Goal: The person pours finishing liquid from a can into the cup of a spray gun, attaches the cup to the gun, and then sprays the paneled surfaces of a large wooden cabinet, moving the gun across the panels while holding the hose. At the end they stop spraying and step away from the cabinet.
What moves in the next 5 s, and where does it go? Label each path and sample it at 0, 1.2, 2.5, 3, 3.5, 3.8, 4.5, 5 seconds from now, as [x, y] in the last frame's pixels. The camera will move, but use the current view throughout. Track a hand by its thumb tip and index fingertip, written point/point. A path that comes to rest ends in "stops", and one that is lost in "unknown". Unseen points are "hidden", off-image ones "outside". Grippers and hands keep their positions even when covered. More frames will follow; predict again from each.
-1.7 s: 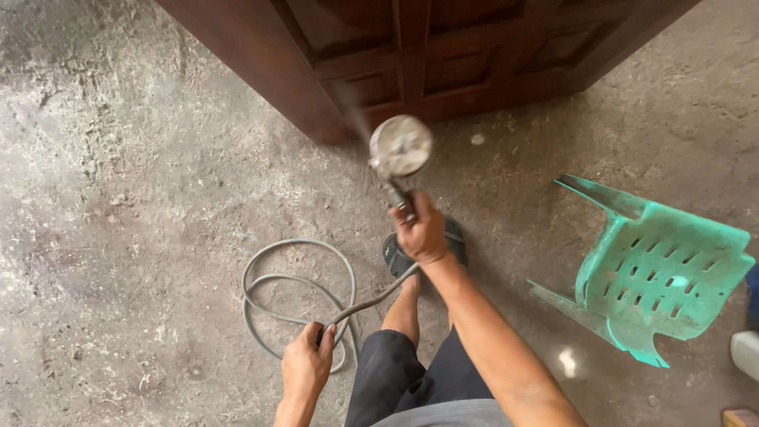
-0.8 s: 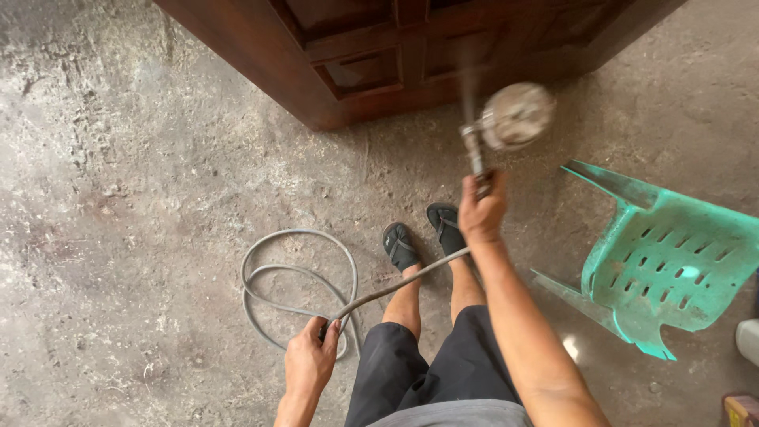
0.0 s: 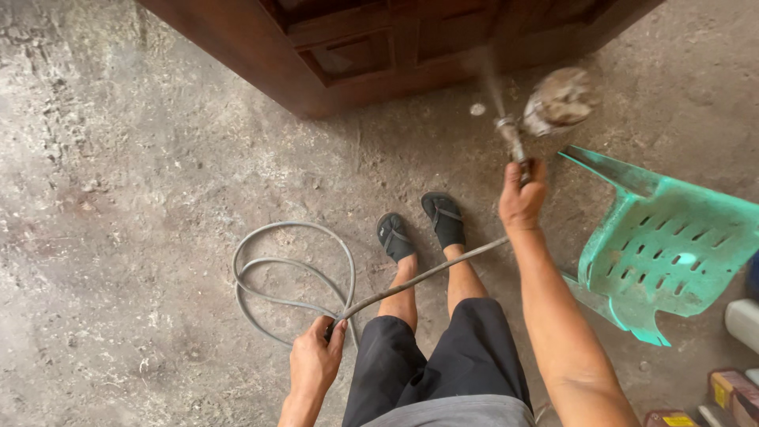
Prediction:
metal spray gun with paint cup: [546, 115] [426, 164] [467, 159] [754, 273] outside outside outside hidden
long gray air hose: [347, 313] [341, 318] [350, 327] [358, 325] [407, 333] [486, 352] [623, 356] [648, 285]
left hand: [342, 321]/[332, 328] [339, 325]/[330, 333] [349, 334]/[341, 340] [352, 337]/[338, 326] [407, 349]/[385, 335] [490, 371]/[460, 360] [634, 372]/[591, 366] [657, 299]/[614, 304]
right hand: [508, 150]/[519, 150] [408, 189]/[424, 178] [444, 190]/[458, 184] [656, 339]/[658, 312] outside outside outside outside

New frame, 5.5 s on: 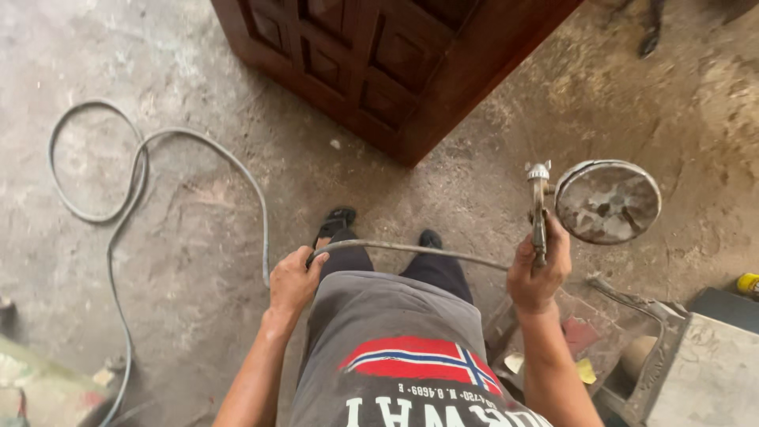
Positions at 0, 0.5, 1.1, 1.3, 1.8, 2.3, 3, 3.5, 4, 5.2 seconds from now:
metal spray gun with paint cup: [587, 205] [469, 198] [426, 185] [466, 163] outside hidden hidden hidden outside [407, 170]
long gray air hose: [328, 248] [379, 298] [376, 293] [375, 281] [368, 253] [394, 186] outside [379, 103] [346, 241] [356, 289]
left hand: [325, 255]/[310, 261] [377, 304]/[365, 311] [374, 297]/[365, 302] [370, 287]/[361, 291] [365, 260]/[354, 261] [386, 197]/[372, 196] [441, 3]/outside [371, 120]/[359, 112] [340, 251]/[331, 245] [352, 296]/[348, 299]
right hand: [529, 237]/[547, 214] [462, 222]/[473, 210] [425, 208]/[437, 199] [460, 198]/[472, 193] [635, 107]/[659, 117] unknown

